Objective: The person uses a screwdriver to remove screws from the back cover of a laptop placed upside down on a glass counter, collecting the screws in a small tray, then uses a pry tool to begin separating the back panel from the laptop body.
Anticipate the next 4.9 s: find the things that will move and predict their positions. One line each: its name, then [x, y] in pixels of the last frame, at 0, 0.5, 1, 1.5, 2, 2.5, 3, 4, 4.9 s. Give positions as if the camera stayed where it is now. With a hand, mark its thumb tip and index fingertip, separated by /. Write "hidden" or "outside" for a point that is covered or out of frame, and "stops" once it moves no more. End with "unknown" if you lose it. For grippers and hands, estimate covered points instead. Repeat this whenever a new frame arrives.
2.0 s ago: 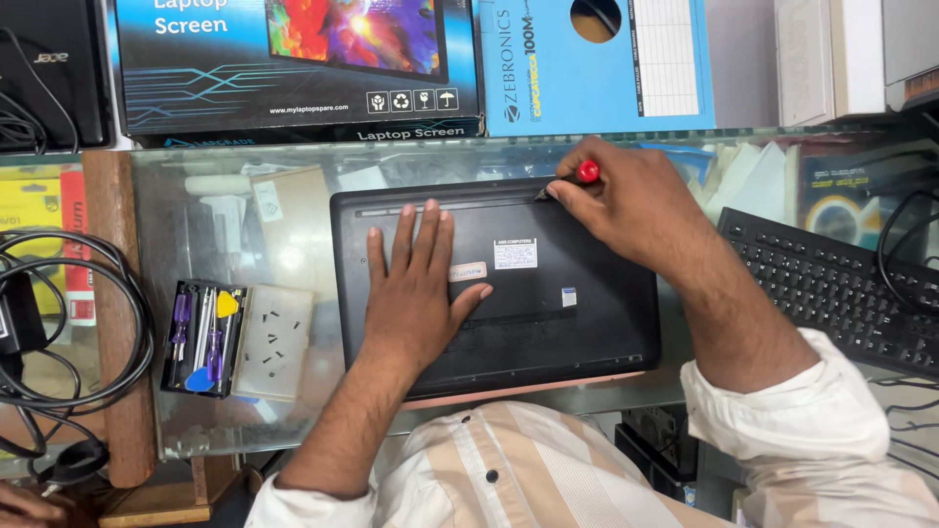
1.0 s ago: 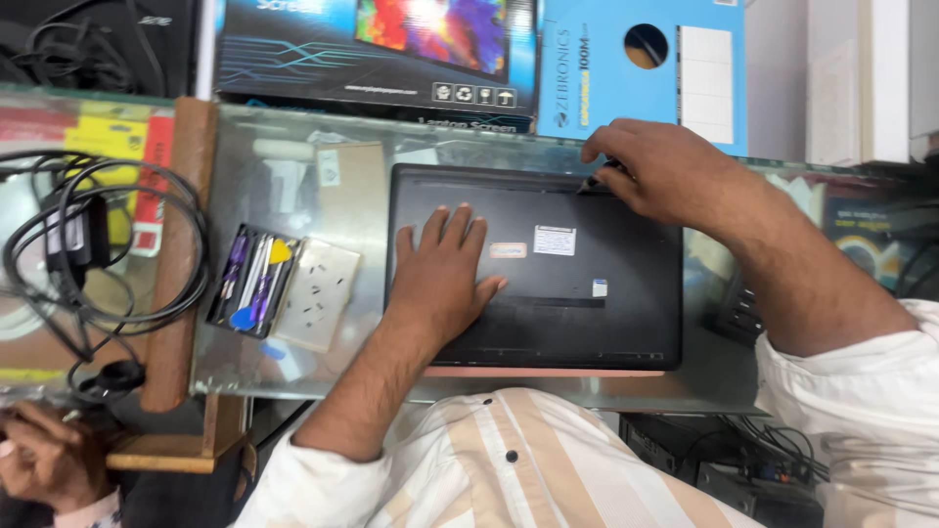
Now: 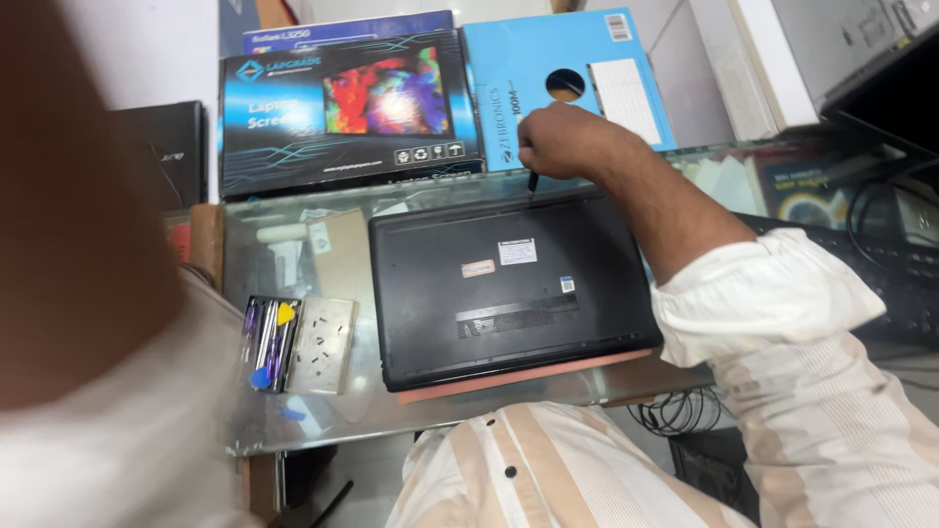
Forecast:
black screwdriver with red cap: [534, 173] [542, 173] [541, 175] [528, 188] [543, 180] [536, 179] [539, 173] [517, 226] [476, 349]
right hand: [525, 152]/[525, 153] [532, 151]/[546, 161] [528, 154]/[541, 163] [521, 172]/[513, 163] [539, 183]/[534, 164] [536, 187]/[528, 170] [541, 177]/[530, 163] [525, 229]/[528, 215] [491, 366]/[478, 359]

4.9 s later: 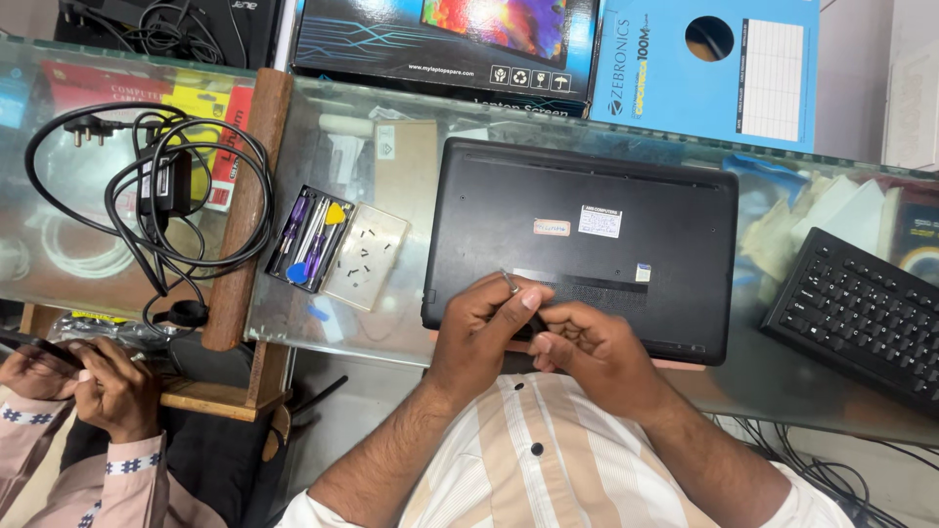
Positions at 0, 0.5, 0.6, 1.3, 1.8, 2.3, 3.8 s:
black screwdriver with red cap: [537, 320] [564, 318] [570, 308] [568, 324] [574, 331] [563, 333] hidden
left hand: [529, 293]/[546, 294] [447, 246]/[469, 239] [469, 273]/[476, 258] [522, 340]/[516, 321] [571, 345]/[554, 265] [550, 346]/[528, 329] [528, 267]/[498, 180]
right hand: [545, 341]/[531, 328] [556, 331]/[551, 309] [569, 322]/[565, 299] [579, 332]/[574, 308] [568, 342]/[545, 327] [571, 347]/[551, 328] outside

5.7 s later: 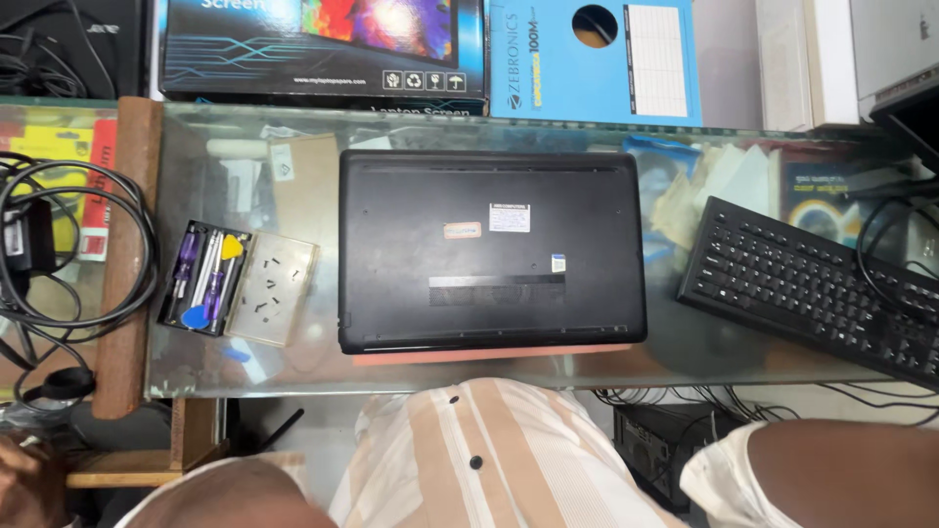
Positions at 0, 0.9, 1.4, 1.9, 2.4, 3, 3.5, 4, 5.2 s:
black laptop: [491, 251] [498, 252] [530, 299] [549, 319] [536, 247] [537, 256] [588, 239] [601, 240] [579, 241]
black screwdriver with red cap: hidden [663, 228] [735, 218] [700, 243] [707, 197] [747, 209] outside outside [877, 363]
left hand: [230, 401]/[151, 347] [364, 228]/[335, 203] [333, 247]/[332, 204] [345, 255]/[358, 295] [248, 203]/[307, 264] [616, 268]/[546, 220] [717, 270]/[706, 202] [714, 267]/[746, 212] [702, 272]/[733, 215]
right hand: outside/[897, 301] [638, 224]/[640, 214] [700, 242]/[679, 210] [680, 264]/[657, 257] [696, 211]/[672, 244] [744, 227]/[766, 187] outside [886, 290]/[890, 267] [793, 293]/[828, 284]

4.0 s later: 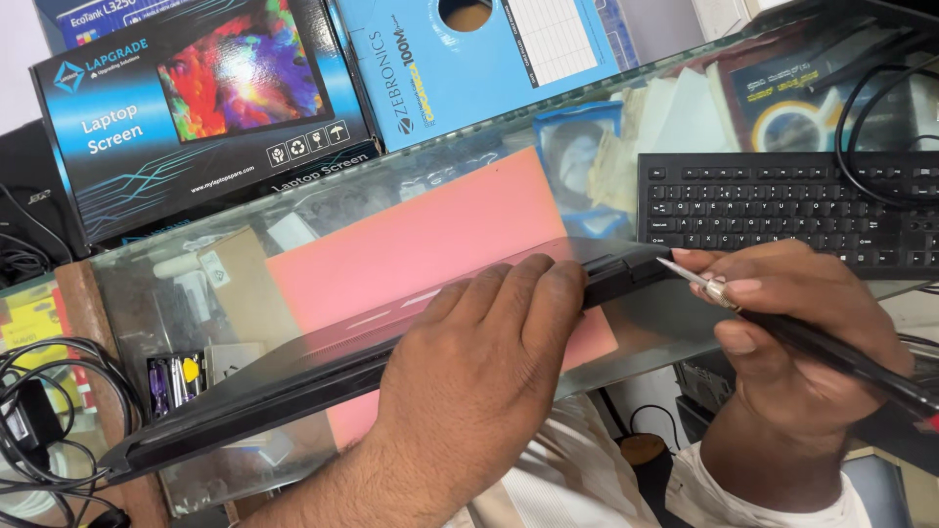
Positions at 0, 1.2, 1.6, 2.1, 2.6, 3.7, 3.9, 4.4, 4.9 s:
black laptop: [396, 359] [392, 352] [393, 356] [416, 364] [437, 360] [420, 380] [408, 382] [416, 385] [429, 392]
black screwdriver with red cap: [814, 345] [745, 412] [797, 376] [729, 419] [739, 440] [759, 246] [644, 274] [645, 284] [634, 283]
left hand: [546, 335]/[556, 268] [549, 331]/[554, 266] [554, 330]/[557, 268] [574, 385]/[555, 358] [603, 394]/[584, 411] [587, 436]/[578, 428] [578, 437]/[565, 430] [581, 420]/[570, 421] [592, 425]/[586, 431]
right hand: [733, 324]/[743, 285] [658, 325]/[676, 323] [674, 323]/[691, 311] [693, 419]/[721, 398] [748, 429]/[749, 406] [752, 326]/[739, 305] [647, 323]/[638, 297] [637, 337]/[626, 312] [631, 335]/[614, 310]

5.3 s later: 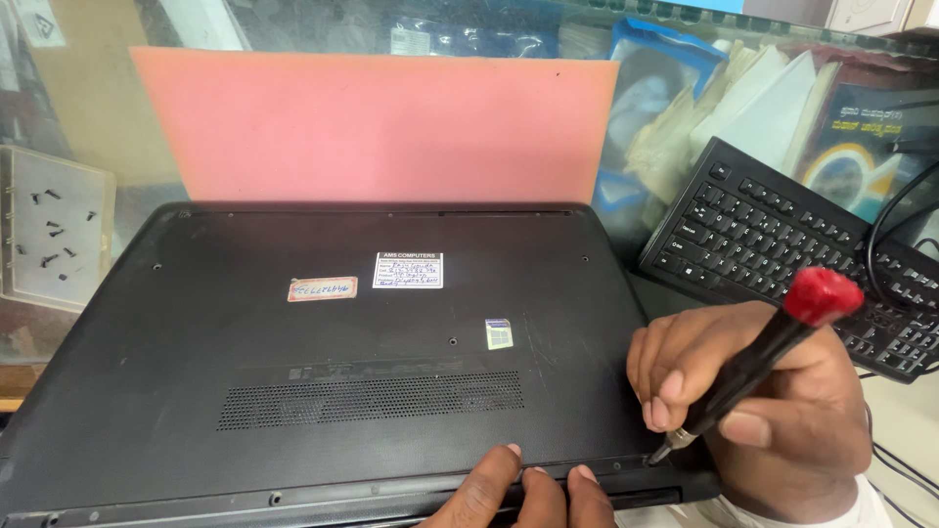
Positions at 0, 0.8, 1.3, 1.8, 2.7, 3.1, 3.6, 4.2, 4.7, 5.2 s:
black laptop: [374, 352] [404, 365] [418, 382] [411, 355] [399, 343] [394, 331] [386, 324] [342, 387] [326, 374] [288, 343]
black screwdriver with red cap: [751, 367] [877, 456] [902, 499] outside outside outside outside outside outside outside
left hand: [550, 446]/[559, 466] [670, 458]/[686, 397] [715, 437]/[706, 380] [791, 410]/[899, 310] [825, 371]/[819, 345] [873, 326]/[816, 310] [856, 307]/[810, 297] [875, 362]/[824, 331] [892, 369]/[829, 332] [862, 354]/[802, 314]
right hand: [745, 433]/[687, 389] [912, 445]/[847, 393] [850, 471]/[850, 415] [830, 499]/[927, 480] [879, 475]/outside [907, 425]/outside [829, 415]/outside [818, 453]/outside [844, 454]/outside [844, 462]/outside

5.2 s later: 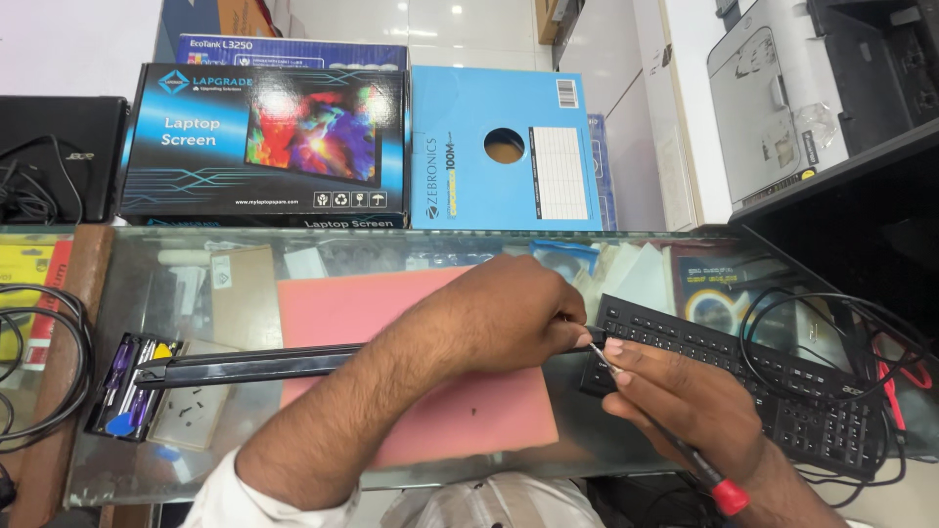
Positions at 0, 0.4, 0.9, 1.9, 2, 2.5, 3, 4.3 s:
black laptop: [364, 358] [367, 355] [375, 342] [477, 327] [480, 326] [495, 325] [494, 330] [464, 343]
black screwdriver with red cap: [672, 434] [641, 436] [709, 358] [673, 361] [663, 358] [658, 372] [656, 361] [665, 381]
left hand: [578, 338]/[569, 335] [579, 331]/[567, 333] [582, 328]/[563, 324] [602, 332]/[602, 311] [601, 330]/[600, 309] [597, 328]/[603, 309] [598, 331]/[605, 310] [550, 348]/[535, 320]
right hand: [607, 398]/[624, 373] [591, 389]/[609, 367] [663, 355]/[659, 333] [649, 357]/[636, 341] [642, 355]/[630, 339] [626, 360]/[627, 344] [627, 358]/[622, 342] [630, 370]/[632, 353]

